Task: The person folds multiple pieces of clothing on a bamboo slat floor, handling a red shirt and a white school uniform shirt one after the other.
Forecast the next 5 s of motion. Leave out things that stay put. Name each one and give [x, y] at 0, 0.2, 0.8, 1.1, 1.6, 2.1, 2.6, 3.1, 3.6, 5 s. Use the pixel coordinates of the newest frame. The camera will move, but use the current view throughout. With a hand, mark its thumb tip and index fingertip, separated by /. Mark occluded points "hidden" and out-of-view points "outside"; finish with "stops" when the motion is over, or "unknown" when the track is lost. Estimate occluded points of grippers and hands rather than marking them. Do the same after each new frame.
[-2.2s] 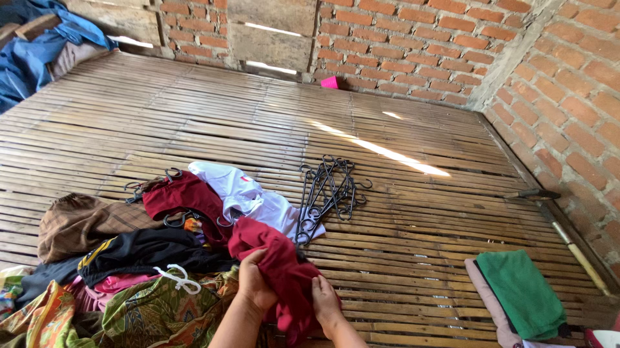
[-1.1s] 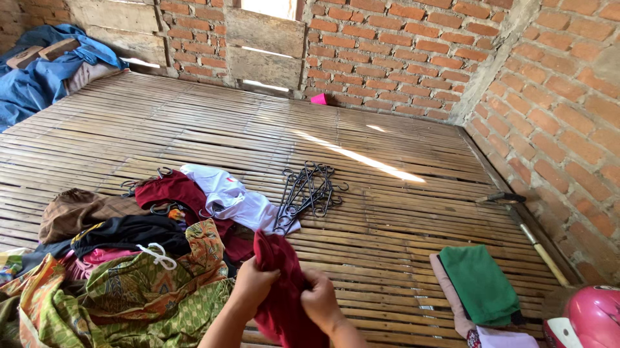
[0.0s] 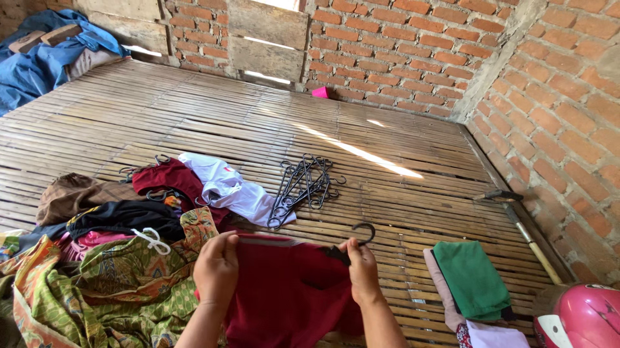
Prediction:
black plastic hanger: [334, 253] [341, 259] [329, 253] [328, 249] [324, 231] [338, 187] [327, 217] [301, 219] [300, 185] hidden
left hand: [234, 236]/[234, 235] [213, 226]/[217, 232] [195, 239]/[205, 244] [247, 232]/[237, 216] [261, 232]/[265, 239] [275, 270]/[276, 259] [279, 261]/[285, 272] [283, 269]/[270, 264] [278, 263]/[277, 263] [279, 237]/[288, 240]
right hand: [352, 239]/[342, 247] [359, 247]/[349, 255] [365, 252]/[353, 257] [363, 245]/[353, 251] [366, 244]/[351, 242] [385, 210]/[369, 196] [339, 229]/[327, 231] [298, 265]/[299, 258] [304, 221]/[302, 219] [298, 268]/[303, 247]

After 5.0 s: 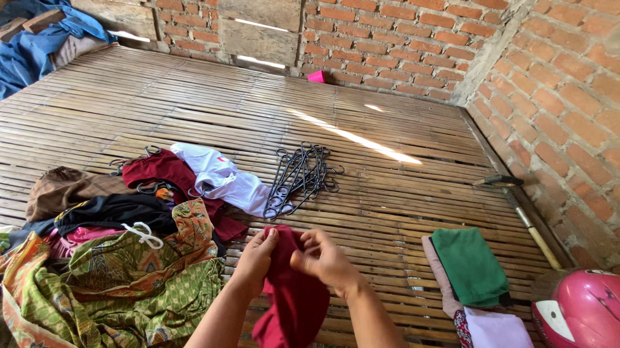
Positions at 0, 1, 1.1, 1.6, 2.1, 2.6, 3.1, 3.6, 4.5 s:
dark red T-shirt: [293, 288] [302, 264] [308, 267] [308, 269] [292, 285] [300, 283] [297, 289] [294, 290] [300, 283]
left hand: [274, 229]/[284, 232] [282, 231]/[279, 213] [297, 253]/[277, 209] [271, 227]/[275, 229] [284, 218]/[292, 219] [289, 273]/[277, 222] [293, 254]/[297, 246] [282, 260]/[287, 243] [284, 266]/[287, 246]
right hand: [294, 260]/[300, 239] [338, 215]/[326, 209] [343, 211]/[327, 207] [356, 217]/[354, 208] [293, 257]/[297, 229] [322, 232]/[315, 227] [302, 262]/[297, 260] [309, 272]/[298, 259] [312, 261]/[306, 245]

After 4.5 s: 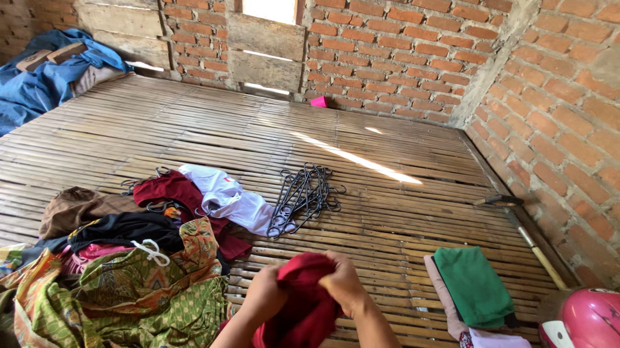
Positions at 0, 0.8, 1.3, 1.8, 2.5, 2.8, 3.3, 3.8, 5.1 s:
dark red T-shirt: [302, 302] [304, 299] [305, 301] [300, 298] [300, 300] [294, 293] [289, 290] [289, 292] [282, 293]
left hand: [286, 284]/[290, 264] [294, 267]/[294, 254] [280, 256]/[280, 246] [280, 273]/[288, 257] [294, 275]/[304, 272] [279, 257]/[295, 261] [286, 272]/[294, 261] [289, 270]/[299, 267] [298, 281]/[300, 269]
right hand: [315, 278]/[308, 263] [329, 276]/[321, 265] [324, 294]/[311, 272] [323, 264]/[312, 264] [316, 277]/[321, 268] [319, 255]/[317, 263] [322, 251]/[312, 258] [319, 257]/[311, 260] [298, 286]/[306, 258]

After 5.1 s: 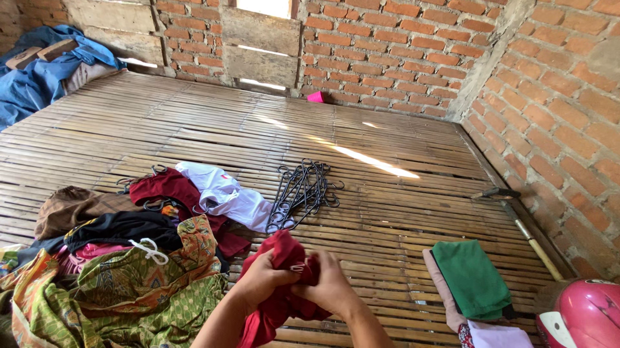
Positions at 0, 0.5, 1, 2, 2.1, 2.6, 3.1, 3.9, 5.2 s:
dark red T-shirt: [281, 288] [298, 297] [279, 296] [293, 291] [298, 295] [301, 307] [300, 299] [300, 276] [288, 305]
left hand: [297, 275]/[299, 263] [266, 268]/[261, 256] [271, 252]/[288, 252] [271, 259]/[245, 244] [283, 250]/[263, 237] [288, 247]/[297, 251] [281, 277]/[280, 260] [311, 201]/[317, 199] [294, 236]/[295, 236]
right hand: [298, 281]/[305, 253] [320, 254]/[316, 251] [318, 265]/[315, 267] [325, 246]/[327, 250] [329, 241]/[330, 244] [311, 260]/[314, 258] [336, 232]/[325, 237] [311, 284]/[301, 280] [299, 294]/[299, 288]

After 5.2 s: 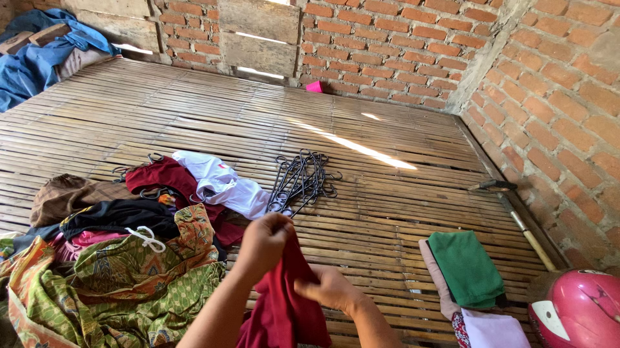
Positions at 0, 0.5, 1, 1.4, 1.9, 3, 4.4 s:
dark red T-shirt: [285, 295] [268, 282] [293, 268] [304, 243] [302, 277] [320, 190] [315, 248]
left hand: [291, 227]/[292, 226] [267, 207]/[274, 206] [262, 212]/[255, 208] [266, 199]/[258, 178] [249, 258]/[241, 243] [245, 191]/[235, 148] [243, 247]/[240, 237]
right hand: [296, 284]/[296, 278] [312, 268]/[320, 253] [362, 218]/[371, 199] [389, 186]/[394, 185] [388, 243]/[387, 236] [421, 206]/[428, 187] [405, 238]/[412, 235]

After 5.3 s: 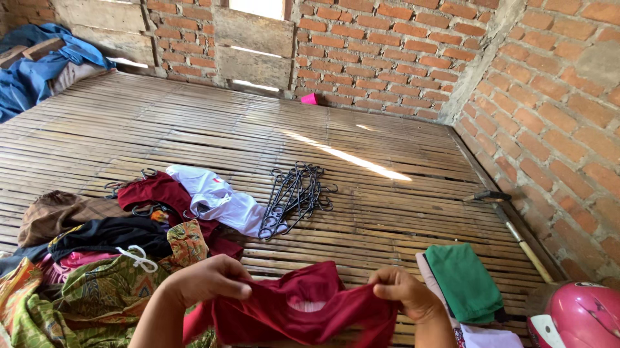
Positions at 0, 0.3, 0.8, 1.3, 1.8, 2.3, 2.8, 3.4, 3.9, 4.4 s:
dark red T-shirt: [302, 307] [293, 297] [295, 313] [294, 305] [331, 251] [343, 270] [375, 293] [353, 272] [316, 247] [323, 216]
left hand: [248, 288]/[250, 286] [254, 244]/[259, 248] [296, 280]/[301, 269] [284, 279]/[297, 268] [294, 269]/[287, 234] [258, 255]/[266, 252] [290, 313]/[301, 311] [327, 314]/[318, 293] [235, 192]/[240, 192] [229, 168]/[230, 161]
right hand: [374, 282]/[372, 280] [349, 259]/[348, 259] [308, 275]/[302, 270] [322, 282]/[319, 259] [360, 203]/[365, 193] [408, 216]/[410, 198] [451, 221]/[429, 230] [391, 208]/[391, 197] [383, 224]/[384, 195] [404, 198]/[413, 188]

